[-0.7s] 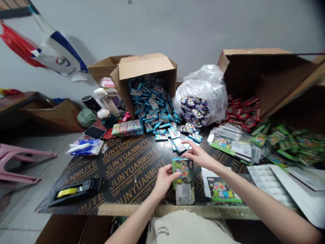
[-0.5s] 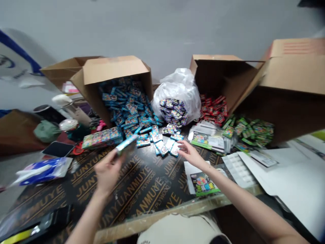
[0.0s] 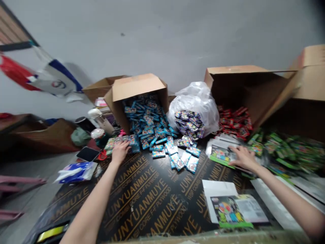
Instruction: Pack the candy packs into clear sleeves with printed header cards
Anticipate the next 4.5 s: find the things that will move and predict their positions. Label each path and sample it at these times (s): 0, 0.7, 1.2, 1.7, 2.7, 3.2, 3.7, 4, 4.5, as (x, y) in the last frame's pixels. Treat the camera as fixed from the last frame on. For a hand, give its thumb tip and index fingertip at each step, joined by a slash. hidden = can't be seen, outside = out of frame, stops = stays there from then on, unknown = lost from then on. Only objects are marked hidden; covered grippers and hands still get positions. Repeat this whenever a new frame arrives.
clear sleeve with green printed card: (227, 155) (182, 192) (185, 211) (183, 212) (188, 199) (193, 214) (195, 217) (195, 217) (179, 209)
left hand: (130, 147)/(131, 143) (171, 170)/(189, 169) (187, 202)/(191, 183) (181, 191)/(186, 193) (181, 189)/(181, 180) (183, 188)/(184, 186) (187, 195)/(186, 191) (187, 198)/(189, 198) (164, 188)/(163, 187)
right hand: (228, 160)/(229, 148) (185, 177)/(193, 183) (190, 196)/(194, 185) (189, 182)/(187, 163) (192, 190)/(189, 183) (197, 185)/(194, 183) (196, 192)/(193, 188) (196, 193)/(193, 192) (192, 212)/(187, 196)

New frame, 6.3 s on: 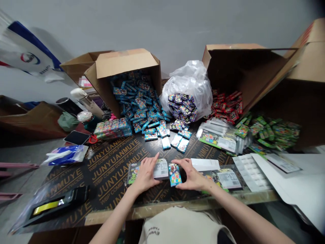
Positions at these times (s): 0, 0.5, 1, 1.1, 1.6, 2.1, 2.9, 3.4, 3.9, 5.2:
clear sleeve with green printed card: (148, 171) (151, 173) (152, 169) (151, 169) (153, 170) (153, 170) (156, 167) (160, 169) hidden (157, 170)
blue candy pack: (175, 174) (177, 166) (174, 165) hidden hidden hidden hidden hidden hidden hidden
purple candy pack: (176, 126) (176, 126) (176, 126) (176, 126) (171, 130) (177, 162) hidden hidden hidden hidden
red candy pack: hidden hidden hidden hidden hidden hidden hidden hidden (215, 113) (180, 168)
left hand: (161, 182)/(160, 154) (163, 183)/(160, 154) (164, 177)/(159, 150) (164, 176)/(158, 149) (165, 163)/(161, 152) (171, 165)/(171, 159) (165, 172)/(161, 148) (165, 174)/(165, 157) unknown
right hand: (180, 186)/(174, 163) (178, 178)/(175, 159) (176, 175)/(178, 153) (174, 168)/(173, 152) (174, 137)/(174, 126) (181, 170)/(177, 150) (179, 169)/(182, 150) (219, 108)/(231, 100) (217, 109)/(216, 110) (184, 179)/(179, 155)

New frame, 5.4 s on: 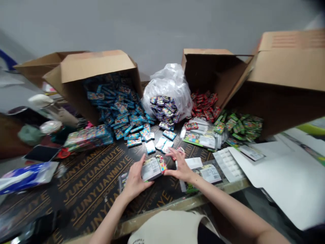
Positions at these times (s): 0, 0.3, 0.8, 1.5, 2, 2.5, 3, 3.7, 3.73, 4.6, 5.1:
clear sleeve with green printed card: (142, 174) (143, 173) (144, 178) (143, 177) (159, 183) (158, 184) (160, 184) (162, 183) (162, 182) (161, 185) (159, 187)
green candy pack: hidden hidden (186, 147) (162, 168) hidden hidden hidden hidden hidden hidden hidden
left hand: (152, 180)/(146, 155) (154, 177)/(151, 156) (166, 164)/(165, 157) (149, 184)/(145, 160) (147, 164)/(152, 163) (150, 162)/(150, 161) (154, 163)/(153, 162) (156, 166)/(159, 165) (156, 166)/(159, 166) (155, 167)/(157, 166) (155, 169)/(156, 170)
right hand: (165, 177)/(166, 151) (197, 138)/(203, 126) (191, 153)/(187, 132) (165, 178)/(159, 155) (159, 152)/(165, 142) (162, 158)/(162, 156) (162, 160)/(162, 159) (186, 154)/(183, 148) (190, 154)/(187, 149) (193, 156)/(194, 159) (153, 164)/(159, 164)

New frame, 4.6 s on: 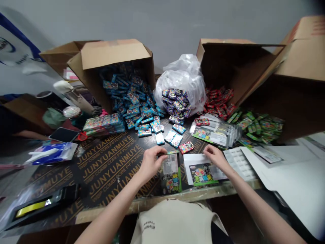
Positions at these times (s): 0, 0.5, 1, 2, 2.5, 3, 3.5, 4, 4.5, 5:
clear sleeve with green printed card: (171, 174) (169, 175) (171, 174) (158, 166) (153, 197) (160, 204) (176, 213) (179, 212) (177, 212) (177, 209)
left hand: (166, 156)/(168, 155) (166, 158)/(167, 159) (169, 158)/(171, 155) (170, 165)/(173, 152) (156, 177)/(159, 165) (166, 187)/(165, 179) (171, 189)/(171, 190) (170, 196)/(175, 192) (173, 189)/(171, 189) (169, 189)/(174, 187)
right hand: (203, 151)/(204, 154) (166, 152)/(170, 154) (170, 149)/(170, 145) unknown

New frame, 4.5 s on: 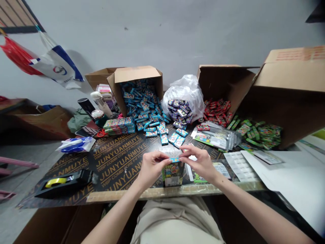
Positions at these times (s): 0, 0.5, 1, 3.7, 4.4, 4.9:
clear sleeve with green printed card: (173, 171) (174, 171) (174, 172) (119, 121) stops
clear sleeve with green printed card: (211, 140) (211, 140) (211, 140) hidden (163, 184) (176, 178)
left hand: (172, 161)/(170, 162) (169, 163)/(173, 162) (169, 161)/(170, 164) (167, 167)/(166, 155) (161, 170)/(174, 168) (172, 195)/(178, 171)
right hand: (181, 159)/(180, 148) (183, 162)/(180, 151) (173, 156)/(177, 158) unknown

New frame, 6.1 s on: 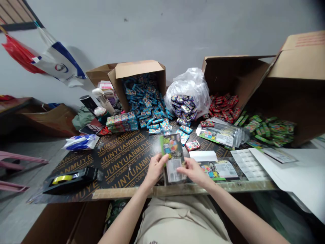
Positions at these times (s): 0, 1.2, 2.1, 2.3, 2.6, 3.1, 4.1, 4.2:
clear sleeve with green printed card: (173, 159) (180, 167) (156, 164) (159, 164) (161, 159) stops
white sticker sheet: (203, 156) (203, 156) (203, 156) (214, 151) (232, 131) (207, 157) (192, 166) (194, 167)
left hand: (169, 157)/(169, 161) (178, 155)/(177, 154) (143, 156)/(139, 154) (160, 157)/(158, 154) (178, 147)/(180, 148) (188, 163)/(186, 162) (176, 162)/(166, 155) (177, 163)/(167, 158)
right hand: (177, 171)/(174, 164) (187, 156)/(183, 154) (212, 154)/(213, 147) (210, 152)/(212, 151) (217, 151)/(213, 152) (211, 149)/(201, 143) (199, 166)/(202, 147) (201, 163)/(202, 148)

